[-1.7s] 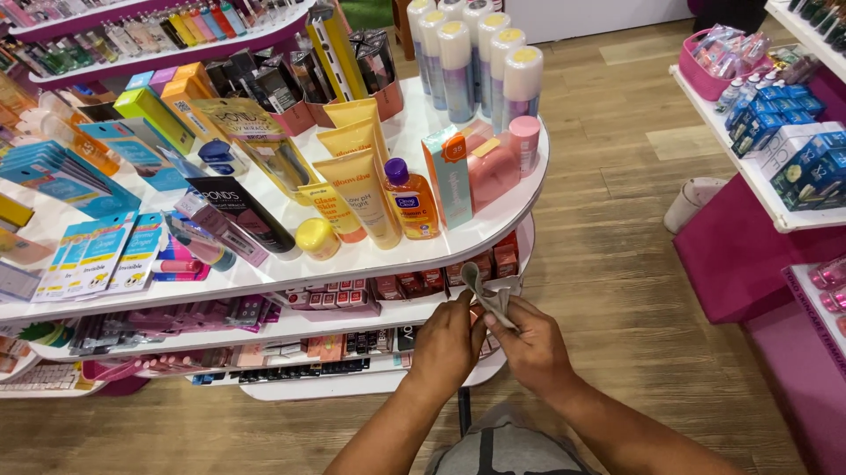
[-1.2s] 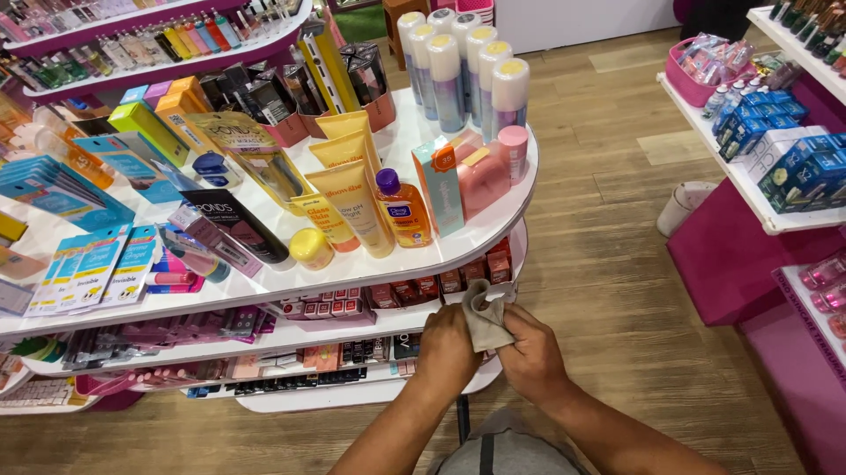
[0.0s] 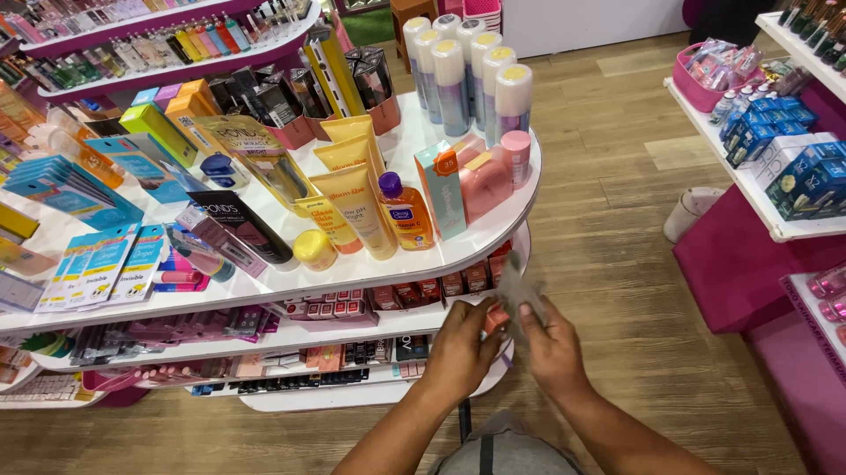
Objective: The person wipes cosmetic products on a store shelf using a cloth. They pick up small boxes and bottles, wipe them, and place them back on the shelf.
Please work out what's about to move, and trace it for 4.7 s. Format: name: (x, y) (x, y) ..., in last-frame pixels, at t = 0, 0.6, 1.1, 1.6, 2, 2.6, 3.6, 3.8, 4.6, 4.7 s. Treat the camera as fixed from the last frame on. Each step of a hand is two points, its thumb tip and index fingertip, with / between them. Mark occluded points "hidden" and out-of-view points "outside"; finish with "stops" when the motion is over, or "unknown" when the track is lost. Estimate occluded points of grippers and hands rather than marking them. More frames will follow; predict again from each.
grey cleaning cloth: (518, 297) (509, 304) (510, 325) (513, 312) (534, 298) (508, 320) (513, 309) (507, 314) (513, 320) (515, 320)
small coral cosmetic box: (494, 318) (489, 317) (482, 314) (476, 309) (489, 303) (479, 327) (476, 327) (471, 330) (405, 296) (404, 293)
left hand: (503, 335)/(498, 295) (501, 330)/(493, 305) (492, 329)/(480, 302) (482, 323)/(468, 296) (481, 326)/(469, 290) (495, 343)/(492, 302) (483, 347)/(466, 302) (484, 349)/(466, 315) (420, 303)/(395, 292) (418, 301)/(392, 291)
right hand: (523, 308)/(508, 296) (510, 325)/(493, 304) (510, 327)/(490, 299) (511, 324)/(492, 292) (527, 306)/(521, 294) (519, 324)/(504, 314) (492, 319)/(489, 300) (493, 322)/(491, 308) (511, 323)/(509, 316) (513, 322)/(511, 315)

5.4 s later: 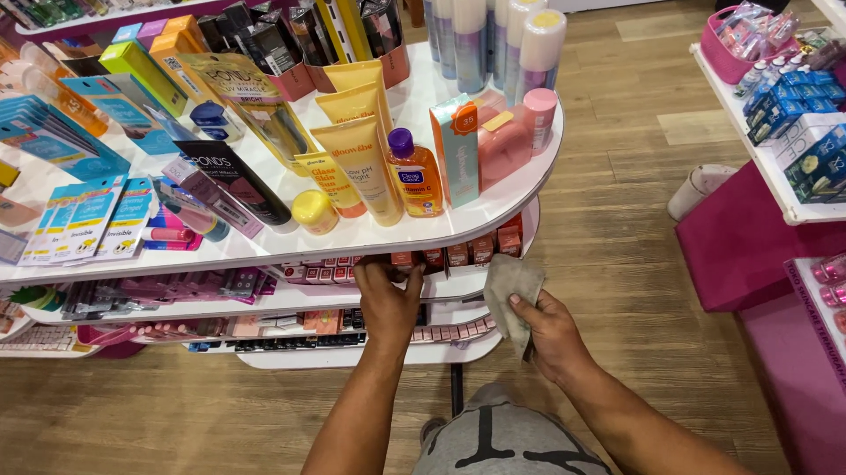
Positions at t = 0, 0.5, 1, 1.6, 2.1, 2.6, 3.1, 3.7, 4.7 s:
grey cleaning cloth: (512, 293) (507, 293) (509, 293) (508, 293) (493, 291) (471, 307) (440, 320) (451, 324) (686, 315)
left hand: (418, 271)/(395, 276) (413, 272)/(394, 277) (453, 286)/(444, 272) (465, 301)/(458, 277) (479, 311)/(470, 291) (454, 321)/(445, 280) (413, 318)/(415, 281) (421, 316)/(422, 287) (658, 304)/(649, 272)
right hand: (510, 295)/(505, 286) (508, 293)/(503, 287) (510, 291)/(505, 286) (508, 292)/(504, 286) (488, 288)/(483, 288) (479, 319)/(469, 313) (448, 331)/(449, 312) (469, 325)/(464, 314) (719, 306)/(701, 305)

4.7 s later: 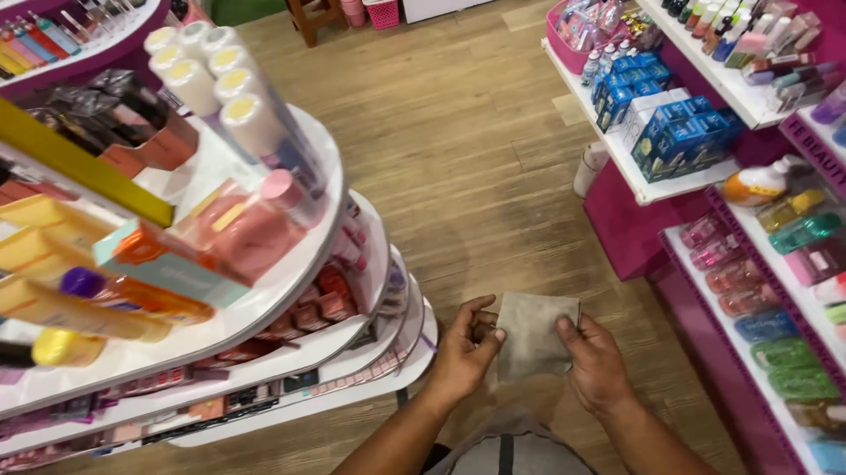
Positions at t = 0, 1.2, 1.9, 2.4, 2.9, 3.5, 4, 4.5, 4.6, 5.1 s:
grey cleaning cloth: (535, 334) (440, 152) (400, 65) (342, 70) (276, 78) (229, 61) (234, 72) (252, 111) (254, 111) (223, 126)
left hand: (501, 333)/(493, 300) (406, 177)/(408, 175) (384, 77)/(379, 84) (328, 70)/(323, 72) (262, 79)/(259, 92) (222, 69)/(219, 73) (221, 69)/(220, 70) (242, 121)/(241, 121) (241, 122)/(242, 123) (223, 127)/(221, 133)
right hand: (561, 320)/(548, 320) (436, 135)/(433, 145) (389, 53)/(388, 65) (333, 57)/(332, 68) (266, 65)/(267, 81) (219, 55)/(219, 56) (224, 86)/(223, 87) (232, 115)/(236, 136) (245, 111)/(252, 134) (218, 131)/(219, 152)

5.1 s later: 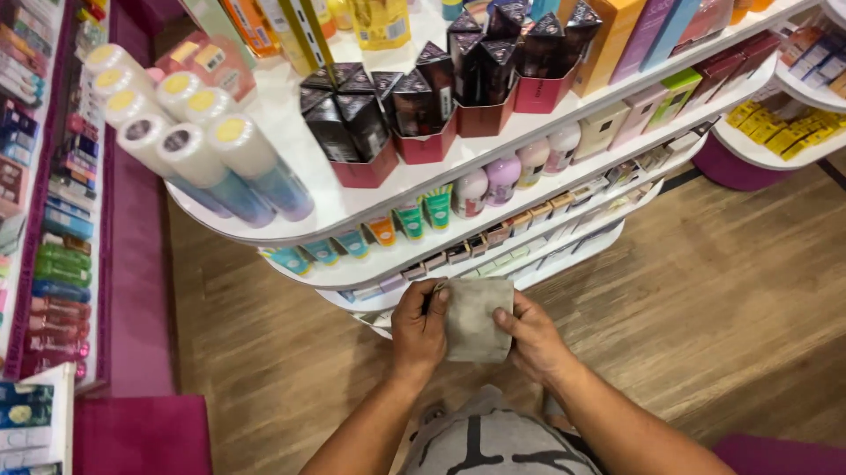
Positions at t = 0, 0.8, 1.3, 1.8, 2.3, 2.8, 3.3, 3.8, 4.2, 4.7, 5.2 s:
grey cleaning cloth: (477, 319) (582, 245) (617, 225) (648, 217) (640, 223) (649, 229) (650, 213) (611, 215) (556, 244) (452, 317) (465, 322)
white pump bottle with pink label: (562, 144) (562, 144) (562, 144) (564, 142) (566, 141) (569, 140) (592, 177) (589, 228) (527, 256) (447, 285) (434, 346)
left hand: (440, 287)/(445, 282) (508, 209)/(493, 195) (584, 171)/(550, 152) (573, 128)/(557, 152) (576, 127)/(548, 148) (580, 147)/(554, 146) (592, 181)/(575, 163) (596, 224)/(554, 196) (555, 275)/(502, 236) (482, 325)/(441, 284) (437, 361)/(406, 302)
right hand: (488, 313)/(482, 290) (580, 238)/(569, 226) (615, 215)/(603, 205) (648, 208)/(636, 197) (641, 215)/(631, 206) (649, 220)/(640, 209) (654, 208)/(647, 195) (618, 217)/(588, 202) (555, 241)/(528, 241) (477, 367)/(452, 340) (478, 358)/(451, 336)

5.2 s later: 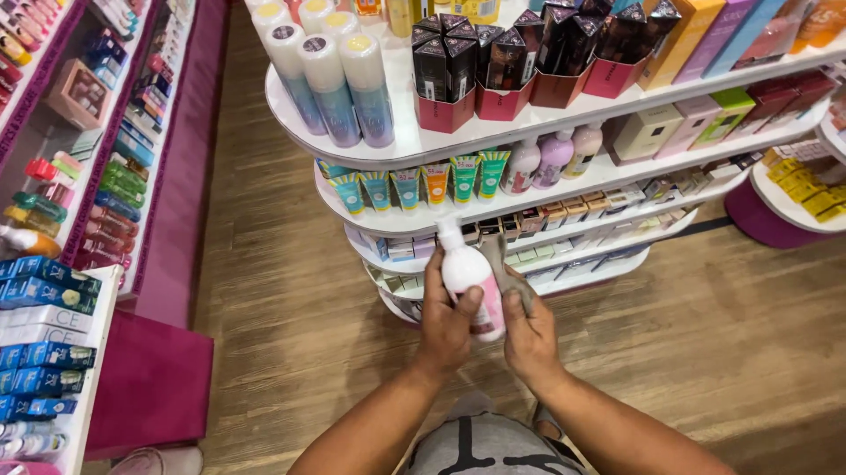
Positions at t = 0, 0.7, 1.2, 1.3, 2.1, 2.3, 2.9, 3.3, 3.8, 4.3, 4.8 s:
grey cleaning cloth: (502, 268) (522, 304) (555, 239) (574, 246) (642, 235) (653, 234) (639, 234) (626, 252) (638, 226) (613, 277) (650, 246)
white pump bottle with pink label: (471, 284) (480, 274) (532, 251) (535, 247) (600, 235) (601, 223) (598, 232) (586, 222) (599, 225) (608, 239) (646, 207)
left hand: (475, 290)/(450, 245) (486, 283)/(468, 262) (543, 256)/(516, 226) (547, 249)/(514, 224) (588, 223)/(577, 203) (614, 226)/(578, 212) (579, 230)/(560, 196) (605, 234)/(580, 215) (618, 241)/(586, 199) (635, 231)/(603, 214) (653, 207)/(639, 186)
right hand: (511, 297)/(485, 282) (532, 332)/(516, 298) (566, 264)/(550, 232) (573, 265)/(558, 229) (635, 253)/(601, 233) (631, 257)/(636, 212) (625, 278)/(619, 227) (605, 282)/(642, 241) (659, 254)/(616, 230) (629, 254)/(623, 233) (657, 237)/(657, 232)

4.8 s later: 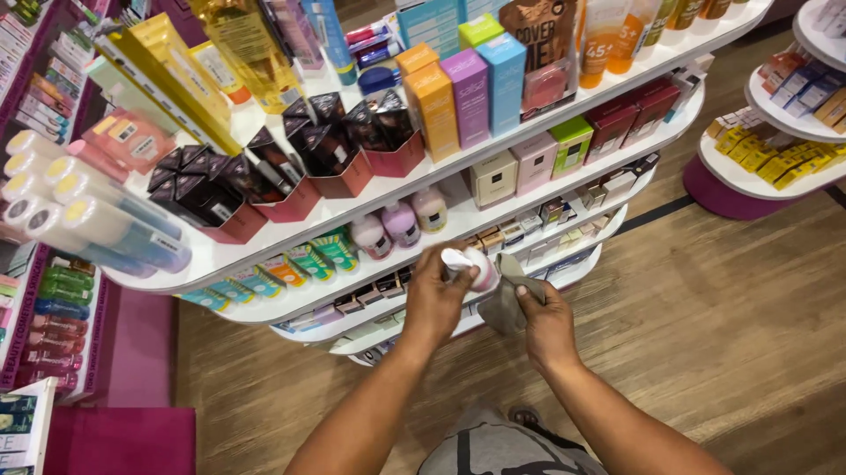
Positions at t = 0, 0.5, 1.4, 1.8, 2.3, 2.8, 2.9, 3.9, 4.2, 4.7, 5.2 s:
grey cleaning cloth: (508, 297) (550, 283) (509, 251) (499, 279) (497, 275) (492, 273) (491, 273) (508, 271) (505, 268) (504, 268) (495, 261)
white pump bottle with pink label: (473, 269) (466, 213) (465, 207) (465, 209) (458, 207) stops
left hand: (474, 272)/(464, 249) (472, 214)/(459, 193) (478, 241)/(451, 215) (474, 244)/(444, 215) (471, 248)/(442, 223) (471, 252)/(447, 225) (470, 254)/(446, 228) (478, 241)/(448, 221) (473, 239)/(446, 221) (478, 239)/(449, 219) (437, 220)/(413, 208)
right hand: (513, 286)/(513, 280) (556, 268)/(552, 261) (514, 254)/(506, 252) (492, 245)/(480, 218) (493, 239)/(482, 216) (491, 240)/(476, 220) (491, 242)/(478, 222) (492, 235)/(475, 214) (491, 232)/(476, 214) (488, 231)/(475, 217) (485, 233)/(472, 223)

